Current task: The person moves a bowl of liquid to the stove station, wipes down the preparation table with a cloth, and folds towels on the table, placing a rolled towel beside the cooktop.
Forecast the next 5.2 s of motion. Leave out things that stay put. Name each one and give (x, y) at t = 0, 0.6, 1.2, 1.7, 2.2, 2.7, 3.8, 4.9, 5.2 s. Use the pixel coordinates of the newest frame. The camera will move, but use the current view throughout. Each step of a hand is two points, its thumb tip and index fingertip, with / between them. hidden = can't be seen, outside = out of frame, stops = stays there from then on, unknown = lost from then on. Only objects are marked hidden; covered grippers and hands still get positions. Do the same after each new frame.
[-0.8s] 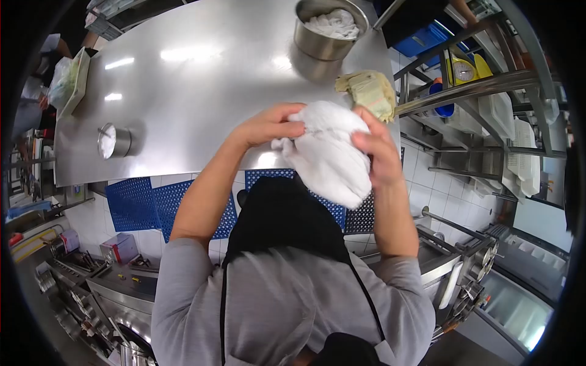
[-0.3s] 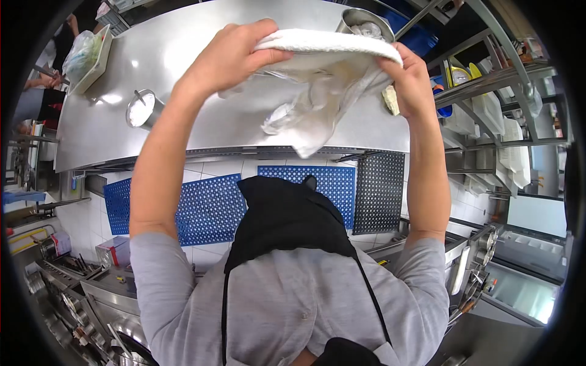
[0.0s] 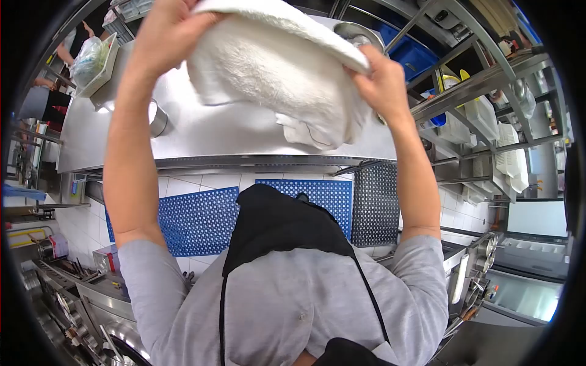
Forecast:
white towel with faded red print: (279, 69) (295, 116) (319, 121) (317, 91) (295, 77) (281, 102) (266, 99) stops
left hand: (230, 8)/(234, 3) (275, 65)/(258, 61) (296, 114)/(296, 106) (241, 31)/(242, 27) (216, 31)/(220, 31) (197, 53)/(195, 26) (219, 130)/(213, 131) (294, 135)/(291, 128) (283, 129)/(284, 120)
right hand: (348, 66)/(353, 54) (315, 122)/(312, 120) (353, 103)/(334, 97) (402, 58)/(387, 58) (384, 46)/(376, 46) (401, 77)/(401, 51) (312, 125)/(318, 127) (312, 117)/(316, 119) (311, 125)/(309, 120)

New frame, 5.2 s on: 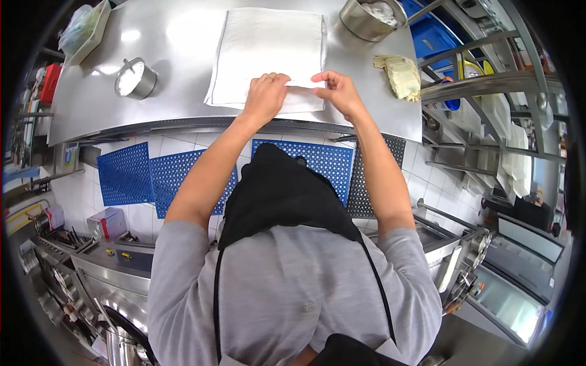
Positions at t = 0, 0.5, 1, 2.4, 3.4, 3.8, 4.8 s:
white towel with faded red print: (270, 57) (266, 58) (267, 55) (93, 350) (152, 348) (141, 347) (153, 285)
left hand: (285, 91)/(287, 80) (244, 86)/(245, 72) (207, 47)/(210, 41) unknown
right hand: (317, 89)/(316, 83) (326, 47)/(331, 41) (349, 37)/(351, 33) unknown

